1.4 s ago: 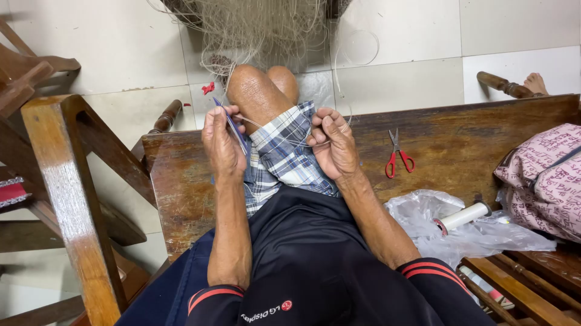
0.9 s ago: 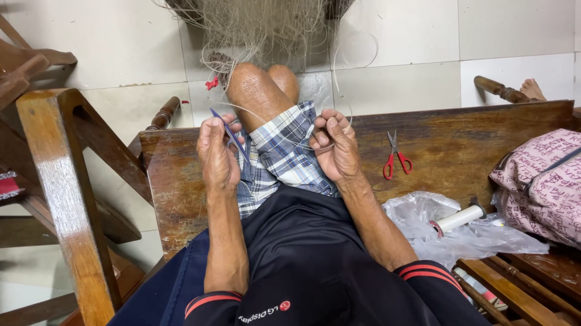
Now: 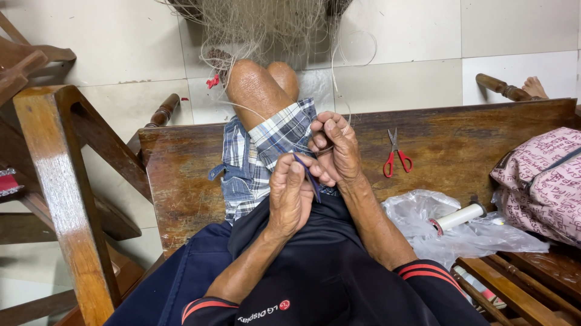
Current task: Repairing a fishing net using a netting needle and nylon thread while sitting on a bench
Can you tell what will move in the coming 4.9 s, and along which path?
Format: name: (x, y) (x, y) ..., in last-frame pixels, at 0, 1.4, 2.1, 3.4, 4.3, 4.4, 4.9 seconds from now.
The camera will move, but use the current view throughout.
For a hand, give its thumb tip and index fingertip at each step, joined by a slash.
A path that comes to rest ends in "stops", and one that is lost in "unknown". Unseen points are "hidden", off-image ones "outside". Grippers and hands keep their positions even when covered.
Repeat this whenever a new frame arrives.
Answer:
blue netting needle: (308, 176) (317, 168) (296, 159) (226, 120) (306, 148) (316, 150) (317, 139)
nylon fishing net line: (316, 150) (321, 145) (319, 154) (318, 155) (325, 156) stops
left hand: (297, 163)/(309, 162) (309, 154)/(321, 156) (289, 147)/(295, 145) (201, 120)/(206, 111) (302, 152)/(307, 147) (313, 153)/(318, 150) (312, 142)/(312, 145)
right hand: (328, 121)/(321, 116) (336, 125)/(325, 124) (329, 129)/(329, 128) (339, 131)/(341, 131) (337, 130)/(339, 130) (341, 129)/(343, 130) (333, 136)/(335, 136)

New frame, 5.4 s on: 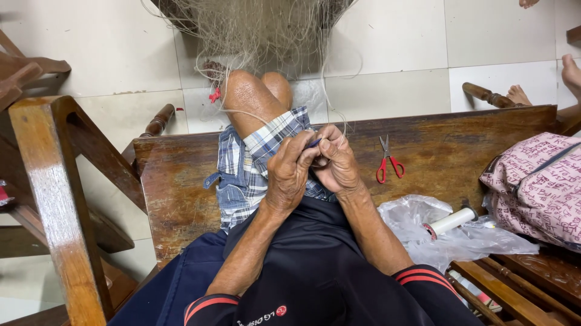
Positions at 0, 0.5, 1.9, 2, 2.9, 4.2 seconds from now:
blue netting needle: (311, 144) (303, 143) (235, 152) (237, 147) hidden (281, 56)
nylon fishing net line: (324, 145) (320, 146) (327, 149) (329, 147) (361, 124) (352, 121)
left hand: (311, 147)/(313, 134) (302, 147)/(307, 137) (214, 140)/(226, 133) (215, 134)/(227, 127) (368, 98)/(364, 99) (276, 57)/(281, 40)
right hand: (322, 141)/(321, 141) (318, 141)/(319, 140) (335, 133)/(338, 134) (339, 129)/(341, 129) (357, 121)/(358, 120) (349, 118)/(350, 117)

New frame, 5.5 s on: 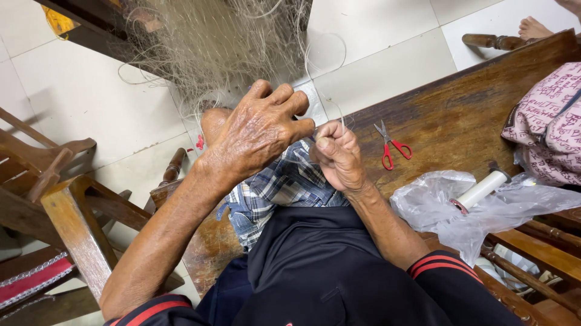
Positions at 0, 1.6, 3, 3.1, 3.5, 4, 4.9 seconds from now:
blue netting needle: (303, 129) (313, 158) (326, 278) (319, 280) (318, 258) (316, 249) (319, 232)
nylon fishing net line: (323, 138) (320, 144) (307, 152) (306, 153) (308, 154) (308, 155) (313, 150)
left hand: (305, 122)/(298, 130) (327, 184)/(340, 183) (322, 273)/(329, 264) (317, 279)/(325, 267) (318, 258)/(327, 253) (315, 251)/(328, 247) (319, 236)/(331, 230)
right hand: (318, 140)/(320, 136) (309, 151)/(305, 148) (307, 155)/(310, 155) (307, 157)/(310, 156) (308, 157)/(311, 157) (307, 157)/(310, 158) (312, 152)/(316, 150)

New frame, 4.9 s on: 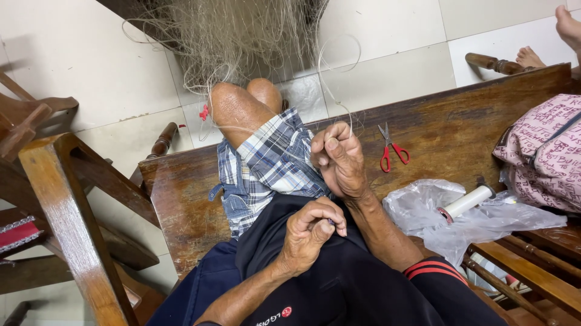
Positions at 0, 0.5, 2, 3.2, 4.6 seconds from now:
blue netting needle: (329, 222) (307, 209) (291, 116) (195, 139) hidden
nylon fishing net line: (329, 139) (330, 141) (352, 130) (351, 129) (371, 122)
left hand: (330, 225)/(340, 222) (307, 211)/(316, 205) (290, 116)/(294, 106) (176, 135)/(182, 124) (283, 180)/(292, 172)
right hand: (328, 141)/(331, 140) (329, 143)/(333, 140) (350, 131)/(357, 129) (346, 133)/(354, 128) (372, 124)/(379, 122)

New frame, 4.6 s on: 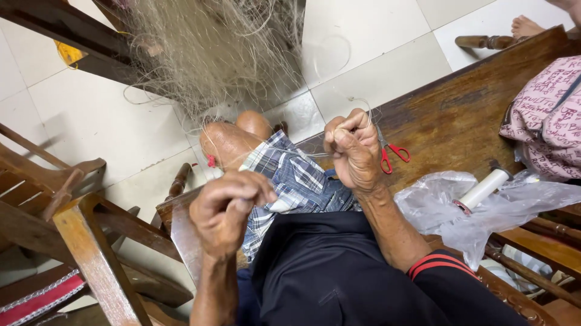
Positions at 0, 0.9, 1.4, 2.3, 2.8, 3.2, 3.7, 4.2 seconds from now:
blue netting needle: hidden (302, 231) (284, 199) (244, 128) (249, 118) (243, 163) (216, 146) (339, 115)
nylon fishing net line: (338, 131) (335, 126) (335, 132) (346, 135) (348, 130) (346, 123) (331, 139) (357, 130)
left hand: (244, 203)/(251, 194) (301, 229)/(307, 227) (290, 208)/(296, 205) (231, 115)/(241, 104) (244, 101)/(255, 85) (236, 165)/(250, 150) (203, 142)/(214, 133) (316, 111)/(323, 115)
right hand: (338, 134)/(346, 130) (333, 129)/(341, 127) (332, 133)/(338, 130) (343, 132)/(353, 130) (346, 128)/(357, 126) (346, 120)/(356, 117) (328, 137)/(338, 135) (356, 130)/(361, 130)

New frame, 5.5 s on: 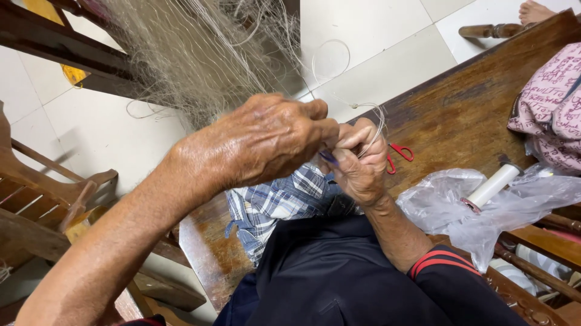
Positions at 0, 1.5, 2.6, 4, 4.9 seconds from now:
blue netting needle: (326, 157) hidden (330, 277) hidden (274, 249)
nylon fishing net line: (365, 147) (303, 168) (299, 167) (299, 169) (305, 162)
left hand: (316, 140)/(311, 143) (280, 196)/(284, 190) (363, 280)/(355, 281) outside (236, 228)/(245, 219)
right hand: (335, 153)/(345, 146) (303, 182)/(304, 164) (298, 170)/(306, 165) (298, 171)/(305, 169) (303, 161)/(306, 159)

